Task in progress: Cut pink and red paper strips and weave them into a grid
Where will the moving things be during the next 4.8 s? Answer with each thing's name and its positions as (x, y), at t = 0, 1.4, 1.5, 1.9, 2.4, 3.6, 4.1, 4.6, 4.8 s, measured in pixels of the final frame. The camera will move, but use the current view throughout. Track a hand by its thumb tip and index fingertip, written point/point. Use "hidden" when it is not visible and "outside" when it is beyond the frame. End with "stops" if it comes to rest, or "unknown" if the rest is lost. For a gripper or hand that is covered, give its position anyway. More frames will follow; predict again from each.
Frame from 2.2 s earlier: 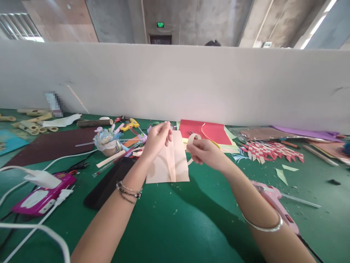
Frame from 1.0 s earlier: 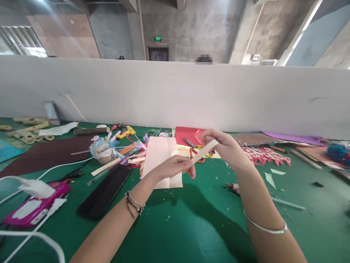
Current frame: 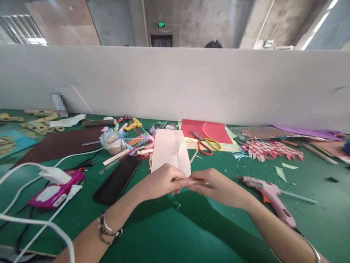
pink paper strip: (188, 180) (195, 188) (195, 189) (191, 186) (193, 186) (192, 184) (188, 170) (187, 165) (188, 165)
left hand: (192, 182)/(184, 195) (187, 182)/(187, 179) (187, 181)/(186, 180) (188, 179)/(189, 185) (189, 183)/(190, 188) (185, 179)/(187, 186) (172, 163)/(174, 169) (168, 160)/(171, 164) (168, 160)/(170, 165)
right hand: (191, 187)/(191, 191) (193, 190)/(196, 201) (193, 189)/(193, 200) (191, 190)/(192, 200) (192, 188)/(194, 199) (194, 188)/(192, 197) (202, 174)/(201, 178) (208, 169)/(205, 170) (209, 168)/(206, 170)

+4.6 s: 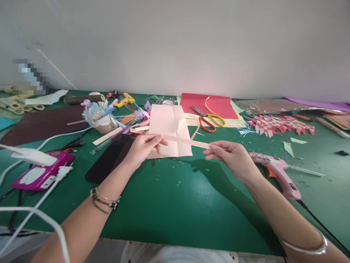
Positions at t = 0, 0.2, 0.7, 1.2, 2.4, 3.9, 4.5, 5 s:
pink paper strip: (186, 142) (186, 141) (188, 139) (188, 140) (203, 172) stops
pink paper strip: (195, 121) (195, 121) (195, 121) (195, 121) (195, 121) (200, 170) (184, 153) (185, 155)
left hand: (163, 137)/(167, 142) (163, 137)/(166, 143) (165, 136)/(169, 143) (161, 131)/(165, 132) (181, 156)/(171, 169) (182, 152)/(182, 158) (178, 149)/(179, 155) (180, 150)/(181, 158)
right hand: (211, 145)/(206, 147) (211, 144)/(207, 147) (217, 140)/(213, 143) (219, 139)/(216, 144) (200, 132)/(187, 117) (186, 158)/(185, 164) (191, 157)/(190, 167) (192, 158)/(193, 169)

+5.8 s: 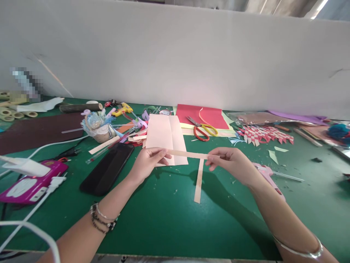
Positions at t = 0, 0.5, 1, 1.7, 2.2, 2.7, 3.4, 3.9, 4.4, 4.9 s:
pink paper strip: (188, 154) (192, 148) (192, 147) (196, 179) (194, 175) stops
pink paper strip: (200, 114) (200, 114) (200, 114) (200, 114) (200, 114) (202, 116) (212, 126) (210, 117) (211, 122) (207, 126)
left hand: (169, 150)/(171, 156) (167, 149)/(169, 151) (167, 148)/(169, 153) (197, 191)/(197, 212) (191, 205)/(183, 223) (182, 188)/(179, 201) (203, 136)/(199, 110) (220, 140)/(213, 125) (206, 138)/(206, 143) (195, 133)/(194, 141)
right hand: (208, 156)/(208, 162) (219, 145)/(215, 148) (221, 143)/(218, 148) (203, 160)/(206, 165) (201, 135)/(202, 138) unknown

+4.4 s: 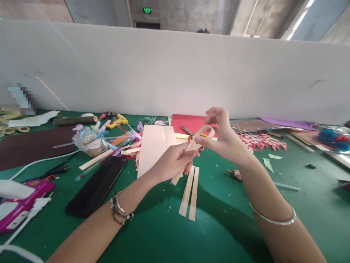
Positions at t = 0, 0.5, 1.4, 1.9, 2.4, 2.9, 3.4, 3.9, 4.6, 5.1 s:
pink paper strip: (199, 139) (196, 143) (187, 148) (185, 150) (186, 151) (186, 151) (187, 148) (187, 139) (189, 131) (190, 143)
left hand: (198, 152)/(198, 157) (186, 148)/(186, 156) (182, 150)/(184, 151) (185, 152)/(184, 154) (186, 152)/(186, 156) (185, 152)/(187, 155) (178, 147)/(179, 153) (168, 140)/(168, 146) (165, 135)/(166, 139) (164, 140)/(165, 143)
right hand: (197, 135)/(202, 116) (203, 140)/(206, 143) (198, 146)/(199, 153) (191, 151)/(190, 157) (190, 152)/(192, 159) (191, 152)/(191, 159) (196, 151)/(197, 156) (206, 139)/(210, 147) (211, 126)/(211, 134) (217, 132)/(219, 144)

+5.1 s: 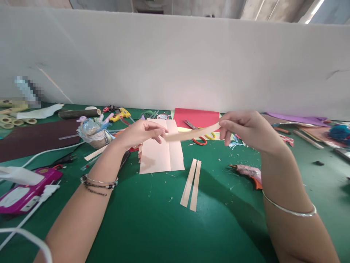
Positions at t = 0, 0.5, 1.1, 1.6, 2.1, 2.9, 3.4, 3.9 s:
pink paper strip: (192, 134) (186, 188) stops
pink paper sheet: (162, 146) (162, 146) (165, 144) (167, 148) (150, 117) (153, 97) (183, 117) hidden
red paper sheet: (197, 119) (197, 119) (197, 119) (197, 119) (203, 106) (212, 87) (269, 29) (189, 143)
left hand: (166, 131)/(167, 135) (156, 142)/(150, 138) (154, 142)/(148, 126) (158, 137)/(163, 134) (140, 119)/(144, 115) (135, 111)/(135, 106) (179, 124)/(178, 116) (141, 109)/(154, 121)
right hand: (220, 123)/(222, 136) (198, 161)/(202, 169) (197, 158)/(191, 155) (210, 127)/(211, 128) unknown

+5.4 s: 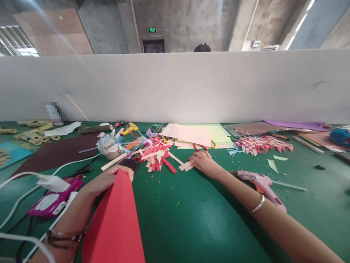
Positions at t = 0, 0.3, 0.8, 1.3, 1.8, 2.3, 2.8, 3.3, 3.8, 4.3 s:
pink paper strip: (196, 164) (198, 161) (201, 159) stops
red paper sheet: hidden (118, 226) (120, 232) (166, 213) (179, 217) (186, 223) (191, 234) (166, 221) (192, 220) (198, 208)
right hand: (192, 163)/(189, 161) (193, 157)/(187, 156) (169, 158)/(168, 155) (163, 152)/(159, 150) (191, 188)/(185, 185) (195, 196)/(194, 189) (195, 192)/(197, 201) (239, 177)/(236, 181) (201, 182)/(203, 190) (211, 174)/(213, 184)

